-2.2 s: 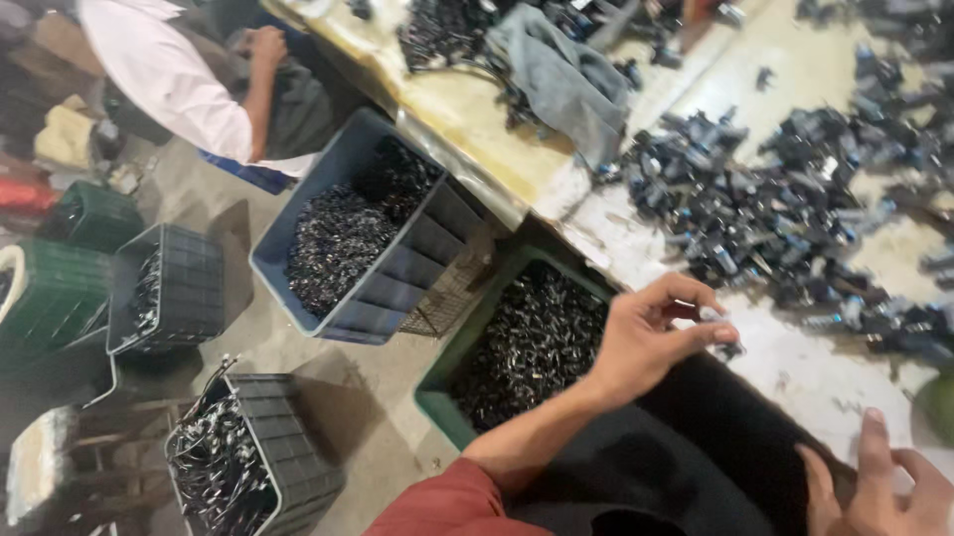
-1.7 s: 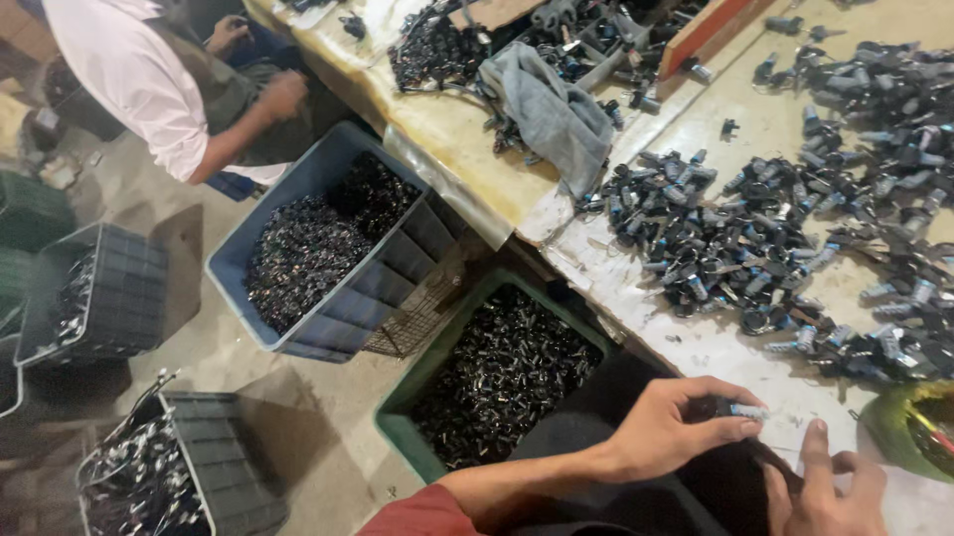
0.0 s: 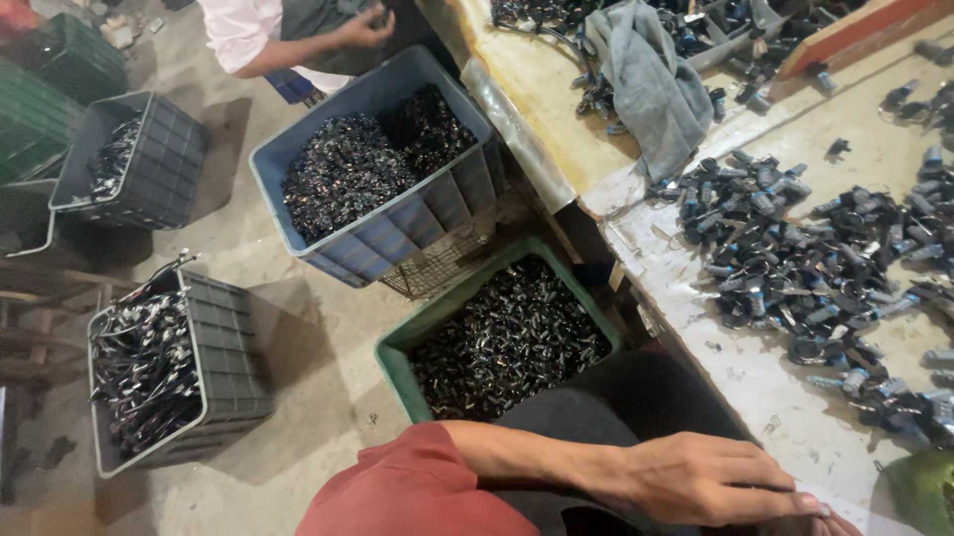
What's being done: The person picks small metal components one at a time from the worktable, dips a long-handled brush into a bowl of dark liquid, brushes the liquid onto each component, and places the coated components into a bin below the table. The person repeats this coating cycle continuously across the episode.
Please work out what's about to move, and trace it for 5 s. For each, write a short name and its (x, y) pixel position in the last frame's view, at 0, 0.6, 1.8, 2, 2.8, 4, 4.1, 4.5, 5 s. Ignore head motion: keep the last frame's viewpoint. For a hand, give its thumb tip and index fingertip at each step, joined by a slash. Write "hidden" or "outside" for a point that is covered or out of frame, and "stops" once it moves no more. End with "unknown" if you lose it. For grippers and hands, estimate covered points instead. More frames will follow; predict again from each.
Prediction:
small lock cylinder with key: hidden (801, 524) (803, 476) (802, 478) hidden hidden hidden hidden hidden
small lock cylinder with key: hidden hidden hidden hidden hidden (826, 493) (833, 506) (823, 514) (812, 514)
left hand: (754, 510)/(802, 502) outside/(799, 515) (793, 487)/(814, 461) (793, 488)/(813, 459) (778, 416)/(792, 383) (801, 495)/(835, 481) (802, 510)/(833, 491) (802, 528)/(821, 499) (800, 534)/(817, 505)

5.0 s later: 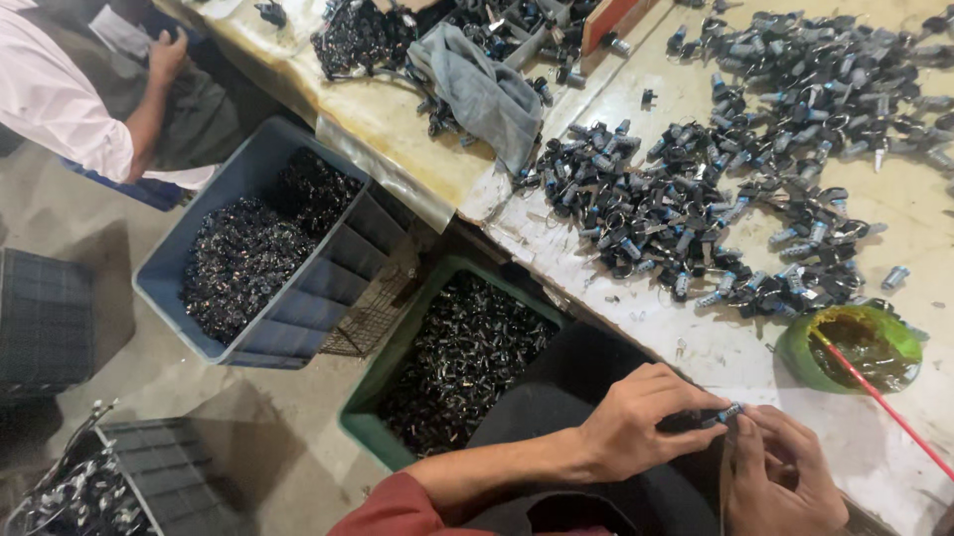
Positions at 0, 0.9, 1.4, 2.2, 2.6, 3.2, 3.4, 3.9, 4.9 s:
red long-handled brush: (890, 408) (890, 408) (890, 408) (890, 408) (890, 408) (890, 408) (890, 408) (953, 509) (938, 486)
small lock cylinder with key: (726, 414) (742, 424) (744, 424) (743, 438) (729, 446) (734, 450) (725, 454) (713, 389) hidden
left hand: (718, 436)/(719, 405) (700, 436)/(732, 419) (702, 437)/(734, 418) (724, 452)/(739, 424) (716, 462)/(727, 428) (719, 461)/(735, 438) (711, 460)/(726, 433) (703, 406)/(707, 374) (584, 351)/(583, 324)
right hand: (744, 418)/(754, 421) (749, 439)/(757, 441) (759, 436)/(765, 435) (759, 445)/(767, 446) (743, 463)/(759, 459) (738, 471)/(757, 468) (760, 465)/(780, 459) outside (910, 472)/(896, 462)

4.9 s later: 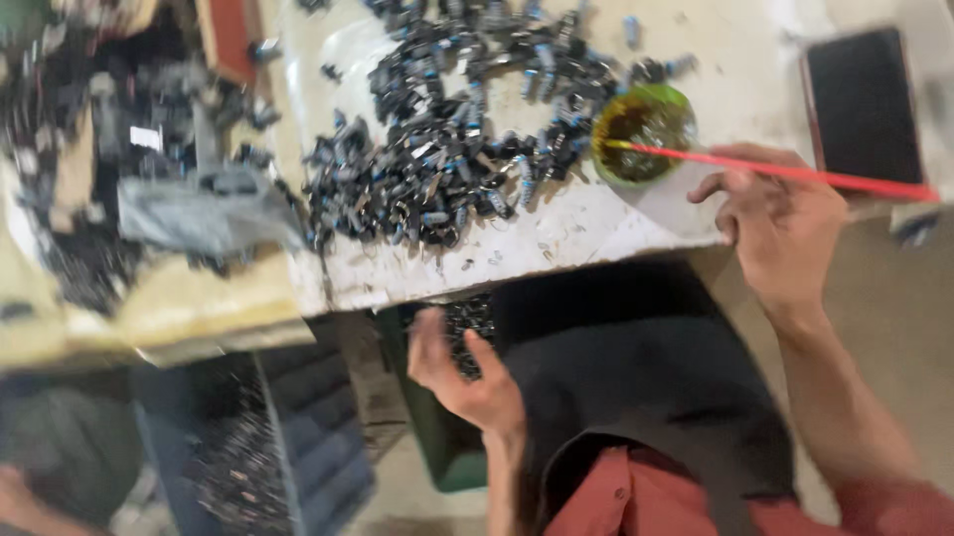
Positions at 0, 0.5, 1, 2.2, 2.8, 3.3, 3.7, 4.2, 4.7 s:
red long-handled brush: (768, 168) (667, 131) (667, 131) (667, 131) (667, 131) (742, 216) (769, 234) (760, 157) (760, 157)
small lock cylinder with key: hidden hidden (468, 231) (610, 249) (560, 269) (536, 273) (556, 278) hidden hidden
left hand: (468, 325)/(441, 312) (500, 213)/(498, 191) (480, 245)/(460, 241) (600, 291)/(577, 270) (577, 286)/(558, 261) (548, 281)/(525, 265) (565, 290)/(542, 269) (493, 272)/(494, 242) (492, 214)/(476, 200)
right hand: (745, 176)/(734, 173) (601, 281)/(592, 236) (637, 204)/(632, 202) (640, 248)/(645, 232) (701, 186)/(699, 187) (806, 196)/(771, 218) (834, 224)/(782, 236) (703, 212)/(723, 178) (599, 272)/(598, 242)

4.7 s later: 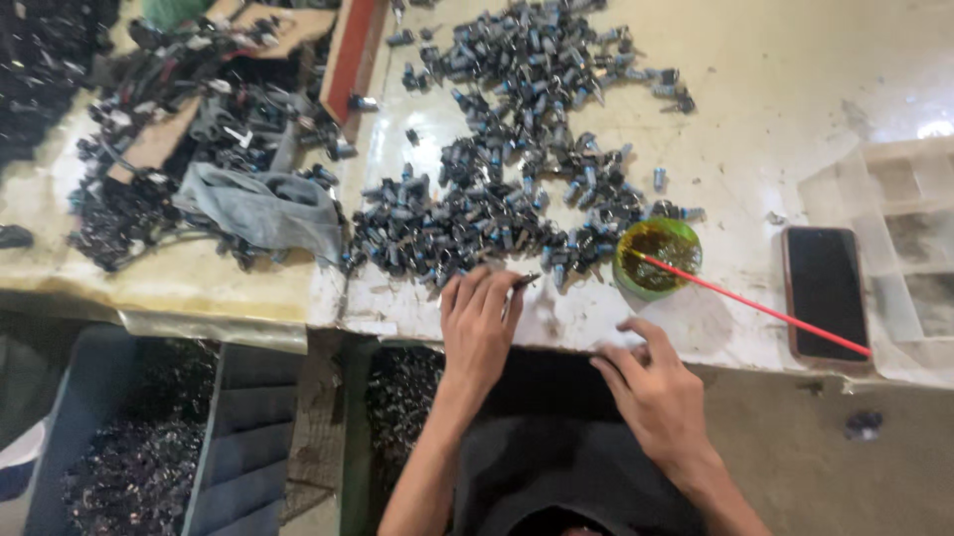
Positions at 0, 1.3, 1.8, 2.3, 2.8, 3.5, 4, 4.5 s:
red long-handled brush: (750, 302) (750, 302) (734, 351) (808, 326) (644, 278) (644, 278) (644, 278) (733, 301)
small lock cylinder with key: (516, 281) (592, 385) (567, 355) (541, 364) hidden hidden hidden hidden
small lock cylinder with key: hidden hidden hidden hidden (494, 298) (540, 358) (586, 363) (554, 358)
left hand: (520, 292)/(512, 277) (590, 394)/(578, 366) (573, 368)/(559, 342) (539, 373)/(521, 347) (494, 322)/(487, 299) (555, 368)/(539, 346) (571, 389)/(561, 362) (550, 374)/(545, 341)
right hand: (596, 370)/(602, 343) (653, 368)/(665, 358) (822, 367)/(783, 370) (864, 361)/(821, 352) (592, 374)/(598, 339) (615, 369)/(614, 359) (610, 381)/(605, 367) (796, 332)/(766, 336)

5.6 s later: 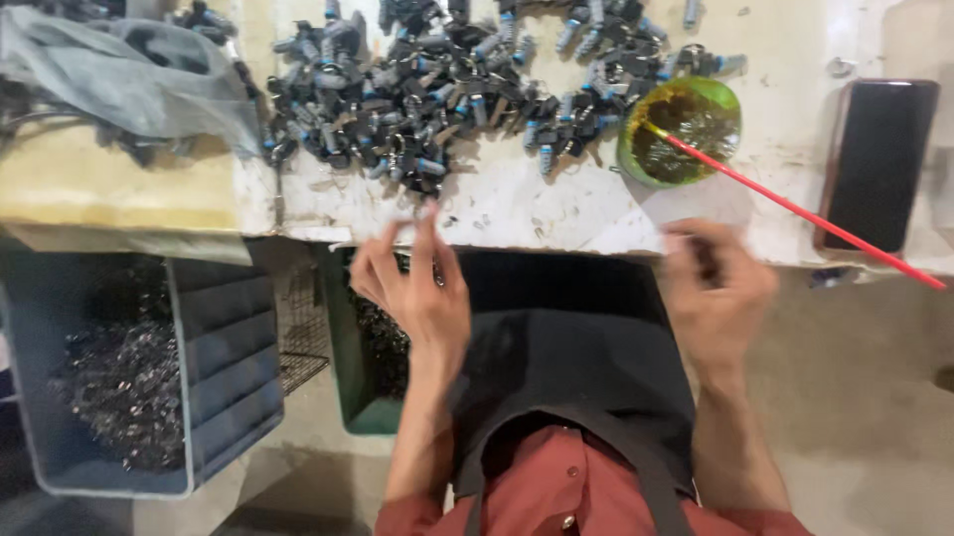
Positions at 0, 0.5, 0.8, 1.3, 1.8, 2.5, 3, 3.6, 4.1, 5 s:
red long-handled brush: (794, 207) (794, 207) (794, 207) (794, 207) (794, 207) (794, 207) (794, 207) (794, 207) (794, 207) (756, 268)
small lock cylinder with key: hidden hidden (513, 226) (617, 269) (584, 269) (540, 251) (559, 264) (592, 275) (580, 276) (543, 267)
left hand: (438, 238)/(431, 210) (419, 183)/(428, 137) (513, 238)/(501, 210) (610, 287)/(600, 267) (581, 280)/(566, 253) (540, 265)/(529, 235) (561, 279)/(547, 250) (580, 295)/(575, 273) (580, 293)/(569, 262) (549, 282)/(533, 253)
right hand: (677, 229)/(676, 223) (598, 266)/(608, 235) (625, 279)/(625, 268) (636, 275)/(646, 269) (643, 265)/(647, 254) (612, 225)/(607, 208) (614, 243)/(615, 232) (611, 280)/(622, 271) (815, 222)/(804, 204) (848, 274)/(789, 286)

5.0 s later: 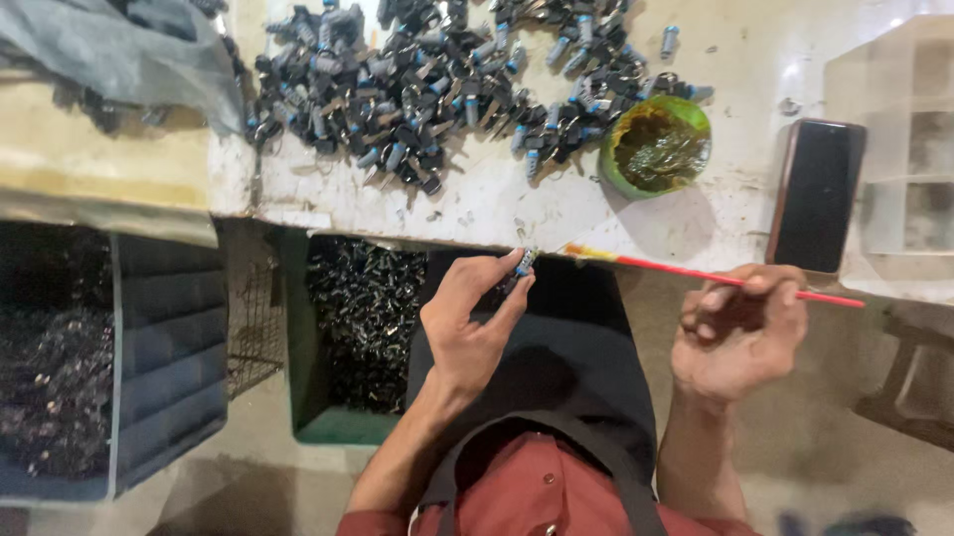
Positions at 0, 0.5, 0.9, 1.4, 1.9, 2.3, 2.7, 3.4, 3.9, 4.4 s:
red long-handled brush: (715, 277) (761, 219) (759, 207) (759, 207) (759, 207) (759, 207) (759, 207) (720, 276) (752, 213) (752, 213)
small lock cylinder with key: (523, 265) (399, 271) hidden hidden hidden hidden hidden hidden hidden hidden
small lock cylinder with key: hidden hidden hidden (493, 230) (573, 288) (568, 293) (547, 286) (536, 268) hidden hidden
left hand: (528, 280)/(515, 250) (408, 286)/(396, 261) (449, 179)/(421, 155) (503, 248)/(488, 224) (563, 306)/(573, 291) (562, 313)/(564, 287) (536, 288)/(563, 299) (520, 276)/(547, 279) (398, 262)/(399, 239) (476, 194)/(457, 195)
right hand: (792, 288)/(742, 298) (793, 245)/(771, 226) (561, 265)/(566, 234) (571, 278)/(571, 265) (591, 287)/(597, 280) (587, 301)/(598, 294) (773, 252)/(765, 225) (800, 311)/(751, 297) (635, 238)/(642, 225) (560, 255)/(563, 240)

